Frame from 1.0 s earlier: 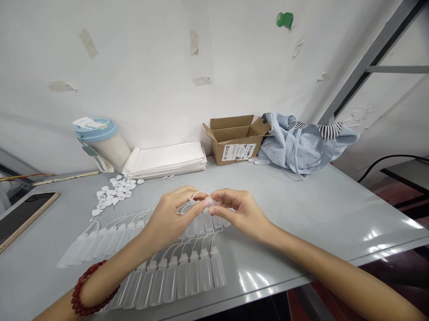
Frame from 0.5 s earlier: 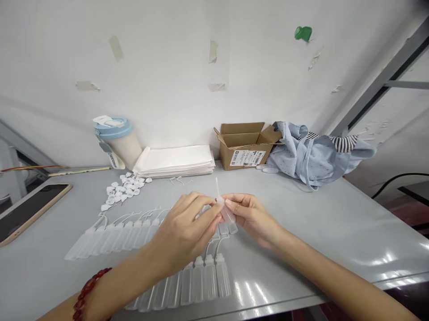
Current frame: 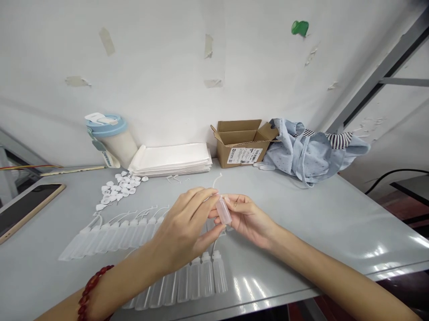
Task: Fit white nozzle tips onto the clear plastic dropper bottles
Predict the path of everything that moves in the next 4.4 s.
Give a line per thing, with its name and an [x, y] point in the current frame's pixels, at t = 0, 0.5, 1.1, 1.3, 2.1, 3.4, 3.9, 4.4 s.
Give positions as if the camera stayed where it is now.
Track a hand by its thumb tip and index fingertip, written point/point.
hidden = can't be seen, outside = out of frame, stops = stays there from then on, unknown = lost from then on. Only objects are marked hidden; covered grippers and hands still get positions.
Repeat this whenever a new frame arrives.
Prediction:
clear dropper bottle: [223, 211] [221, 215] [227, 215] [229, 217] [235, 273] [233, 272] [232, 271] [229, 268]
left hand: [219, 220]/[223, 200] [210, 219]/[221, 204] [219, 224]/[225, 206] [228, 227]/[226, 205] [233, 282]/[240, 260] [235, 287]/[235, 265] [234, 284]/[234, 263] [194, 205]/[192, 198]
right hand: [221, 198]/[211, 205] [224, 200]/[216, 223] [223, 195]/[215, 224] [224, 196]/[218, 221] [260, 170]/[260, 175] [256, 171]/[259, 174] [257, 170]/[261, 173] [271, 162]/[269, 163]

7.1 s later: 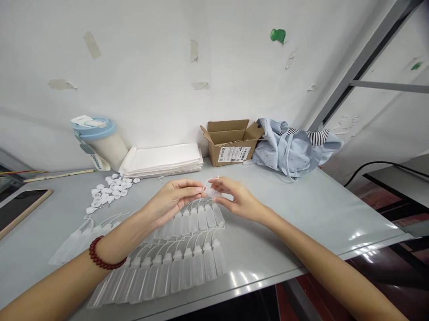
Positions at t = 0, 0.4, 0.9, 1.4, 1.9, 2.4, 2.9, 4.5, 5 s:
clear dropper bottle: [214, 190] [212, 193] [213, 191] [214, 188] [214, 195] [216, 199] [230, 244] hidden hidden
thin translucent cap tether: [207, 187] [210, 180] [206, 175] [210, 173] [210, 174] [216, 175] [230, 210] hidden hidden
left hand: [203, 189]/[203, 187] [207, 190]/[208, 188] [206, 193]/[206, 196] [205, 192]/[215, 185] [203, 201]/[219, 190] [217, 205]/[223, 189] [233, 253]/[237, 228] unknown
right hand: [213, 199]/[206, 182] [211, 203]/[201, 186] [210, 199]/[205, 182] [211, 196]/[211, 186] [210, 198]/[213, 188] [210, 194]/[217, 190] [251, 158]/[239, 174] [244, 159]/[236, 176] [244, 158]/[237, 175]

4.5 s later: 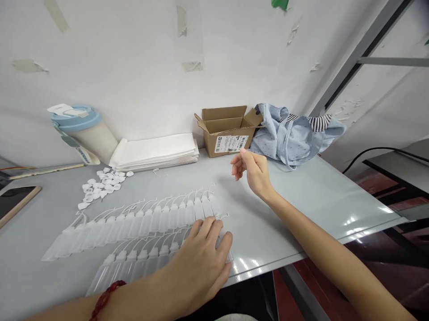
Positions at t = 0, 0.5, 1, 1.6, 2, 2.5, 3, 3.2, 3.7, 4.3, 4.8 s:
clear dropper bottle: hidden hidden hidden [247, 153] [246, 153] [246, 154] [242, 159] [234, 160] [210, 176] [209, 179] [208, 181]
thin translucent cap tether: [156, 169] [156, 169] [156, 169] [156, 169] [155, 170] [154, 170] [157, 172] [168, 167] [203, 171] [212, 171] [209, 166]
right hand: [240, 147]/[233, 166] [241, 146]/[234, 165] [243, 145]/[234, 165] [247, 154]/[243, 151] [251, 160]/[243, 151] [256, 162]/[243, 152] [250, 163]/[238, 158] [239, 165]/[229, 159] [215, 180]/[204, 172] [213, 183]/[200, 175] [210, 184]/[202, 175]

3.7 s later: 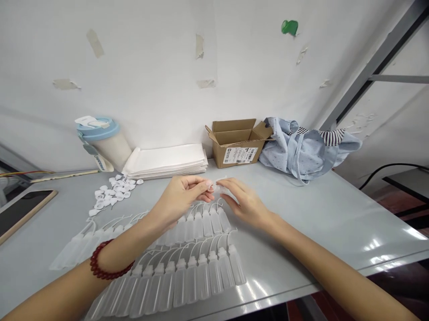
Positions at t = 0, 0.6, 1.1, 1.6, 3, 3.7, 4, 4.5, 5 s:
clear dropper bottle: [220, 189] [219, 192] [218, 194] [223, 186] [230, 201] [239, 229] [242, 241] [248, 261] [248, 261]
thin translucent cap tether: [214, 184] [223, 184] [220, 179] [222, 177] [230, 182] [246, 233] [244, 231] stops
left hand: [214, 181]/[215, 191] [216, 182]/[217, 189] [214, 182]/[214, 193] [218, 193]/[223, 181] [233, 208]/[237, 195] [258, 279]/[245, 278] [257, 279]/[244, 265] [159, 181]/[160, 186] [128, 190]/[134, 189]
right hand: [225, 193]/[214, 184] [224, 197]/[212, 187] [221, 198]/[213, 187] [223, 191]/[222, 180] [243, 178]/[236, 179] [257, 166]/[251, 167] [258, 166]/[252, 166] [231, 186]/[227, 185] [224, 195]/[221, 197]

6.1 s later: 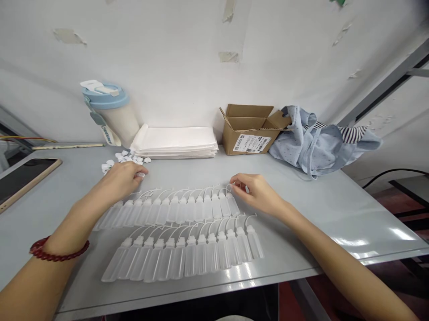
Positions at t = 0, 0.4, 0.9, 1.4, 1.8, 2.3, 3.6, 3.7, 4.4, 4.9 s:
clear dropper bottle: [233, 205] [233, 205] [234, 206] [239, 201] [241, 195] [229, 192] [224, 210] stops
white nozzle tip: [141, 175] [140, 174] [148, 167] [155, 167] [167, 168] [199, 196] [208, 209] stops
left hand: [140, 174]/[145, 173] [137, 175]/[143, 173] [150, 166]/[148, 164] [158, 168]/[158, 166] [169, 170]/[166, 165] [205, 196]/[207, 198] [212, 210]/[211, 219] [212, 212]/[214, 218] [217, 216]/[211, 218] [212, 213]/[214, 216]
right hand: [234, 186]/[231, 189] [232, 197]/[230, 193] [232, 203]/[237, 202] [233, 200]/[240, 201] [235, 193]/[238, 195] [230, 187]/[221, 197] [215, 212]/[216, 205] [216, 211]/[217, 206] [218, 214]/[218, 209] [219, 211]/[220, 207]

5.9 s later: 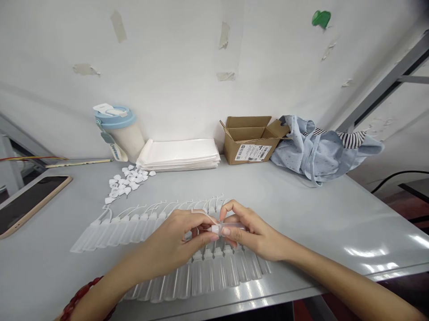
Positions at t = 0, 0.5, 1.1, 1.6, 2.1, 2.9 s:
clear dropper bottle: [231, 229] [229, 223] [225, 211] [225, 212] [223, 214] [230, 184]
white nozzle tip: [214, 229] [212, 225] [210, 216] [210, 218] [212, 219] [219, 182]
left hand: [218, 233]/[217, 242] [216, 223]/[208, 243] [213, 219]/[212, 227] [213, 220]/[210, 233] [210, 222]/[213, 226] [182, 198]/[186, 198]
right hand: [221, 230]/[223, 225] [222, 230]/[223, 219] [231, 209]/[224, 211] [232, 210]/[224, 212] [231, 206]/[229, 215] [241, 180]/[238, 186]

